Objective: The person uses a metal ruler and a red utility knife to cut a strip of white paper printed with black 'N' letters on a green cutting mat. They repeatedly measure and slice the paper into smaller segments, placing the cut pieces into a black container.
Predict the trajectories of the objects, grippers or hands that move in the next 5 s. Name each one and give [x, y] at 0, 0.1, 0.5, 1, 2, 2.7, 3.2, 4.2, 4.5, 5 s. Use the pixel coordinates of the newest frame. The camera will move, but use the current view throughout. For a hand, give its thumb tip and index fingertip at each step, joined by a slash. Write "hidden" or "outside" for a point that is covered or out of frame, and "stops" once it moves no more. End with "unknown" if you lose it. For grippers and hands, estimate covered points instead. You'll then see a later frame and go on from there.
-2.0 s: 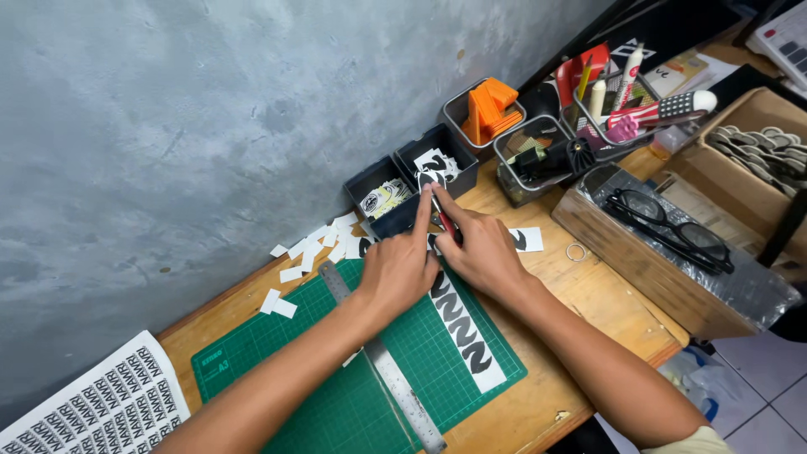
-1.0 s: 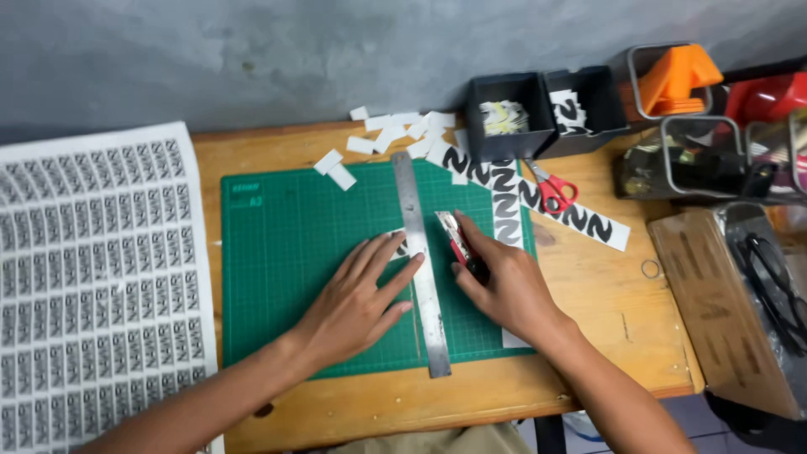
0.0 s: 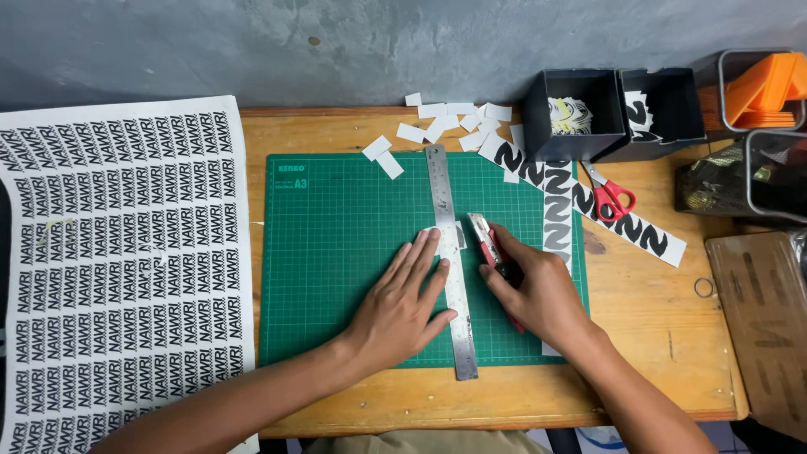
metal ruler: [451, 262] [464, 257] [481, 250] [475, 257] [479, 272] [487, 271] [486, 295] [488, 299] [481, 293] [476, 295]
red utility knife: [489, 251] [495, 245] [517, 228] [496, 246] [499, 253] [513, 246] [512, 248] [530, 249] [524, 246] [517, 238]
small paper piece with N: [458, 238] [471, 235] [490, 226] [481, 232] [489, 229] [500, 224] [499, 226] stops
left hand: [460, 311]/[446, 262] [471, 306]/[459, 258] [494, 300]/[475, 253] [486, 305]/[479, 251] [488, 322]/[476, 239] [493, 321]/[490, 240] [492, 346]/[496, 276] [487, 283]/[484, 207] [489, 281]/[488, 201] [477, 278]/[479, 208]
right hand: [485, 271]/[492, 227] [490, 267]/[499, 222] [511, 250]/[523, 207] [495, 270]/[498, 226] [503, 276]/[503, 233] [519, 272]/[516, 227] [516, 272]/[516, 228] [539, 267]/[532, 238] [528, 261]/[520, 231] [514, 254]/[520, 223]

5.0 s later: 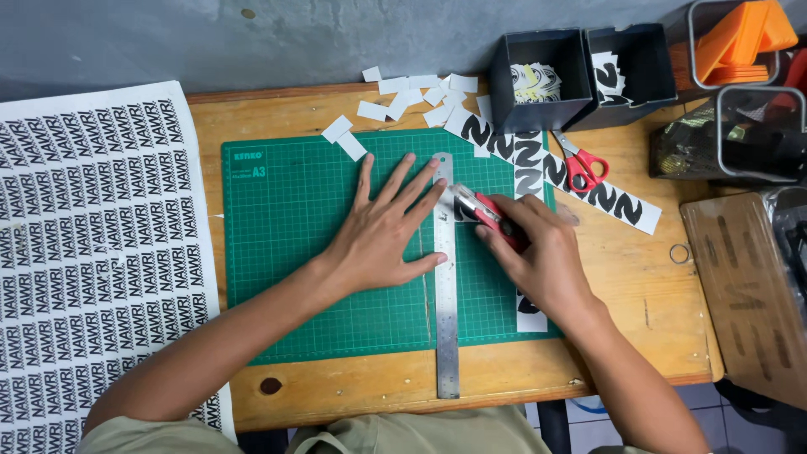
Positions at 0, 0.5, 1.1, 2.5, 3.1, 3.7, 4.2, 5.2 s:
red utility knife: [485, 214] [485, 209] [492, 197] [504, 200] stops
left hand: [446, 257]/[445, 186] [450, 269]/[447, 188] [453, 264]/[451, 183] [453, 268]/[445, 211] stops
right hand: [483, 231]/[488, 198] [477, 226]/[485, 197] [482, 215]/[491, 189] [494, 220]/[509, 198] stops

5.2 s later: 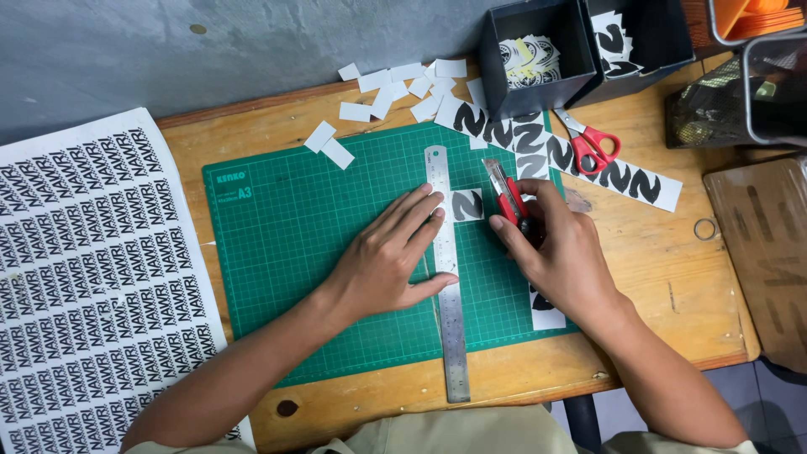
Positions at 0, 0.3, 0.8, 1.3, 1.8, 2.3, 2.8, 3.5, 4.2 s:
red utility knife: [506, 198] [506, 199] [505, 199] [505, 199] [506, 197] [504, 195] [472, 224] [455, 241] [519, 282]
small paper piece with N: [467, 206] [467, 206] [467, 206] [467, 206] [467, 206] [467, 206] [467, 206] [467, 206] [477, 221]
right hand: [501, 221]/[516, 193] [501, 221]/[516, 195] [501, 222]/[517, 194] [500, 222]/[516, 195] [503, 221]/[517, 194] [495, 221]/[511, 185] [480, 255]/[476, 204] [468, 282]/[460, 223] [511, 306]/[520, 261]

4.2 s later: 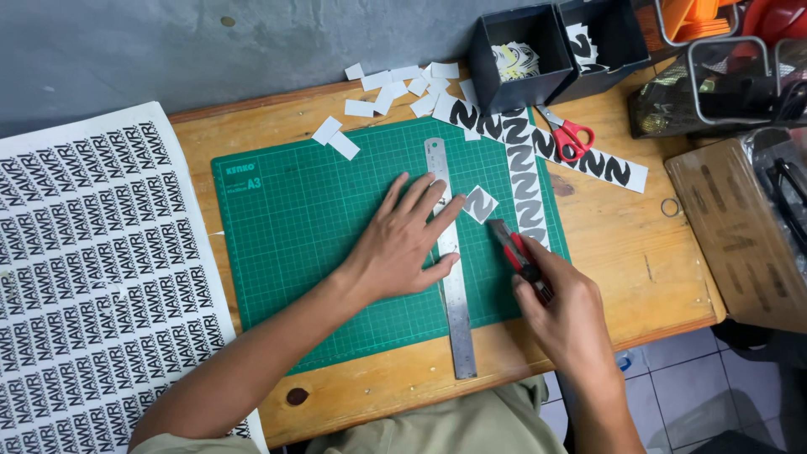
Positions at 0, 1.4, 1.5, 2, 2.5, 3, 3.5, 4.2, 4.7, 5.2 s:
red utility knife: [520, 259] [596, 145] [598, 132] [612, 117] [561, 165] [526, 196] [517, 223] [490, 254] [468, 221] [479, 212]
small paper piece with N: [479, 204] [585, 89] [599, 76] [588, 42] stops
long paper strip with N letters: [527, 202] [527, 202] [527, 202] [527, 202] [527, 202] [527, 202] [509, 174] [448, 217] [449, 248] [453, 245]
small paper offcut: [440, 204] [457, 142] [457, 142] hidden hidden hidden hidden hidden hidden hidden
left hand: [454, 256]/[459, 200] [537, 182]/[601, 107] [547, 164]/[613, 85] [557, 135]/[607, 51] [456, 233]/[467, 190] [461, 261]/[456, 211] [469, 176]/[497, 126] [411, 215]/[453, 182] [424, 259]/[429, 236] [443, 281]/[453, 233]
right hand: [514, 280]/[520, 239] [596, 166]/[599, 106] [601, 150]/[610, 91] [604, 139]/[617, 77] [556, 189]/[559, 156] [517, 211]/[532, 178] [512, 237]/[516, 200] [514, 274]/[477, 238] [480, 235]/[447, 197] [488, 225]/[454, 190]

